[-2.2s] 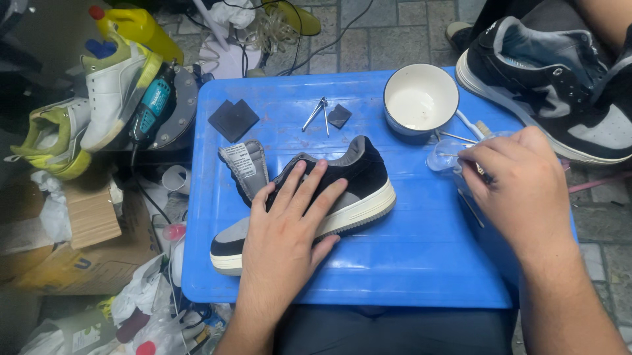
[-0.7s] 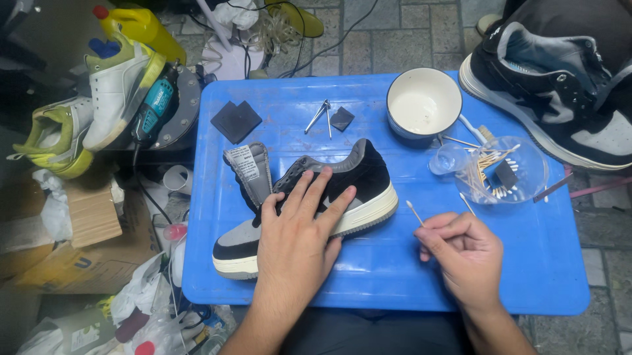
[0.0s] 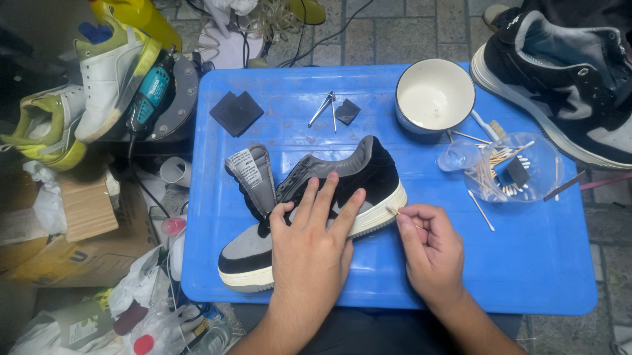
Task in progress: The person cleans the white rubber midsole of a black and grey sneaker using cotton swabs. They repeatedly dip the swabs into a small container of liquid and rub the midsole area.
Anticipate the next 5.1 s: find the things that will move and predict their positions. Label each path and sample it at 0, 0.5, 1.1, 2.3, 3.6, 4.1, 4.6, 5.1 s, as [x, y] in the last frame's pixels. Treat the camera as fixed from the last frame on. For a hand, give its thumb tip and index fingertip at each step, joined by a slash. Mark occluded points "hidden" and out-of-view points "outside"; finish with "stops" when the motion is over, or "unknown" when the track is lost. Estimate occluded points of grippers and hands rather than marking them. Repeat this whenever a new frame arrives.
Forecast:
cotton swab: [405, 218] [397, 219] [406, 210] [400, 218] [391, 222] [396, 222] stops

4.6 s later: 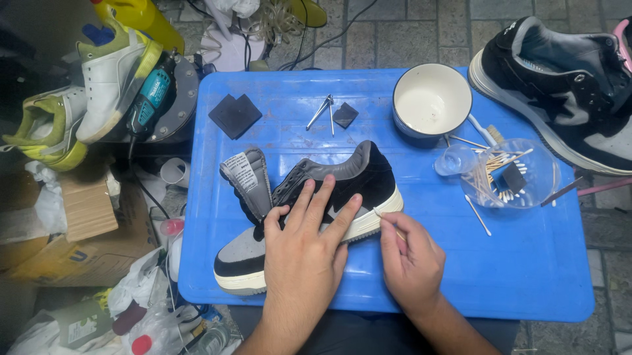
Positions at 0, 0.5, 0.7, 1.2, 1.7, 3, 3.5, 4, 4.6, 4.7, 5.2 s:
cotton swab: [390, 224] [393, 223] [390, 226] [389, 227] [384, 226] [405, 215] [403, 212] [407, 214] [397, 217] [401, 210] [395, 214]
right hand: [387, 223]/[390, 212] [389, 221]/[393, 213] [388, 223]/[392, 214] [387, 224]/[391, 215] [383, 227]/[388, 217] [401, 214]/[402, 206] [398, 212]/[399, 205] [398, 215]/[404, 207] [392, 217]/[397, 207] stops

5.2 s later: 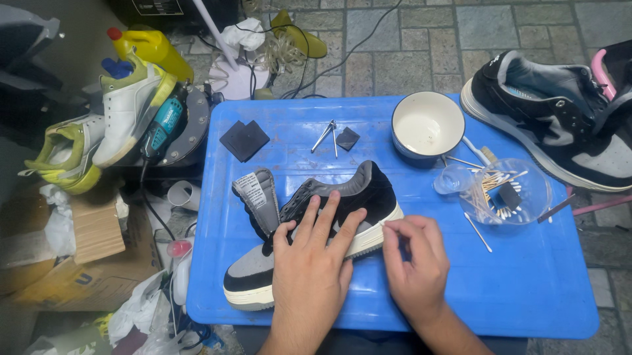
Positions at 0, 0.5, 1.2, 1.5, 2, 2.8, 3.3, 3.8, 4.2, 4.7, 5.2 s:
cotton swab: [393, 230] [388, 236] [389, 240] [394, 246] [391, 245] [398, 236] [392, 241] [387, 249] [394, 245] [388, 241] [416, 230]
right hand: [388, 229]/[392, 223] [386, 231]/[390, 224] [385, 231]/[390, 225] [387, 232]/[391, 227] [382, 235]/[388, 229] [384, 231]/[389, 225] [384, 235]/[390, 230] [382, 235]/[387, 230] [383, 234]/[389, 227] [383, 234]/[387, 227] [418, 232]/[413, 223]

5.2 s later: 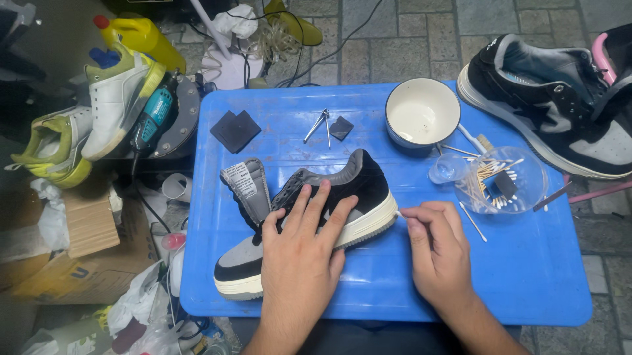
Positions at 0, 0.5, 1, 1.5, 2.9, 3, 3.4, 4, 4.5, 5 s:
black and grey sneaker: [312, 219] [313, 218] [314, 220] [316, 221] [318, 221] [320, 223] stops
cotton swab: [411, 219] [393, 218] [490, 175] [458, 161] [422, 226] [420, 226] [415, 217] [412, 220] [414, 220] [407, 225]
left hand: [340, 254]/[351, 194] [341, 252]/[352, 194] [355, 248]/[350, 198] [358, 248]/[351, 199] [364, 247]/[372, 175] [368, 246]/[375, 172] [369, 226]/[368, 169] [374, 224]/[370, 175] stops
right hand: [412, 221]/[407, 212] [385, 220]/[386, 213] [481, 182]/[485, 179] [451, 167]/[460, 159] [436, 236]/[437, 221] [434, 235]/[430, 216] [417, 222]/[414, 212] [408, 220]/[407, 213] stops

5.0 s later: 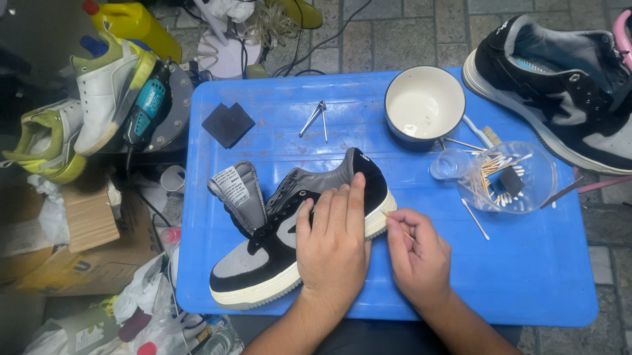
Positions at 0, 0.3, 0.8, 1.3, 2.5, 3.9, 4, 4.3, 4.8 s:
cotton swab: [397, 224] [398, 223] [400, 219] [392, 223] [368, 225] [376, 230] [385, 224] [383, 226] [378, 225]
left hand: [359, 226]/[354, 175] [360, 227]/[353, 174] [358, 225]/[353, 174] [360, 226]/[352, 174] [340, 251]/[346, 188] stops
right hand: [394, 221]/[395, 213] [393, 220]/[395, 211] [390, 220]/[393, 210] [387, 223]/[392, 214] [371, 226]/[374, 214] [376, 223]/[380, 215] stops

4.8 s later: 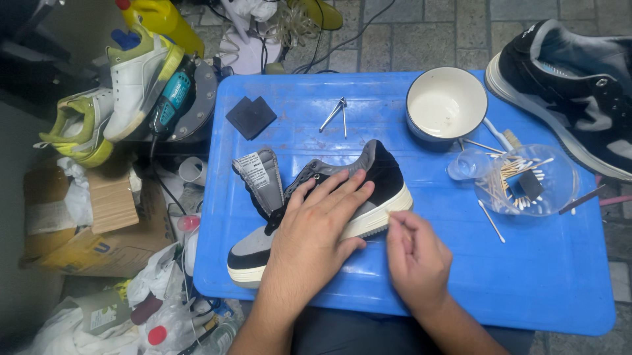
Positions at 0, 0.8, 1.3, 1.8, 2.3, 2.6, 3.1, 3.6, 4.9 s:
black and grey sneaker: [326, 210] [324, 210] [321, 211] [319, 210] [319, 209] [319, 209] [320, 208] [329, 218] [339, 213]
cotton swab: [397, 220] [395, 222] [397, 222] [390, 222] [389, 218] [402, 212] [399, 216] [484, 216] [566, 198]
thin dark sanding strip: [582, 199] [582, 199] [582, 199] [582, 199] [582, 199] [582, 199] [582, 199] [582, 199] [563, 210]
left hand: [362, 247]/[368, 181] [362, 246]/[368, 180] [324, 265]/[301, 223] [322, 257]/[299, 224] [322, 257]/[300, 223] [322, 256]/[301, 223] [323, 256]/[302, 223] [332, 262]/[311, 221] [373, 224]/[338, 188]
right hand: [394, 220]/[399, 212] [390, 220]/[394, 211] [394, 217]/[397, 208] [390, 218]/[395, 209] [390, 216]/[393, 207] [393, 215]/[397, 206] [390, 216]/[394, 207] [494, 228]/[494, 217] [574, 220]/[584, 216]

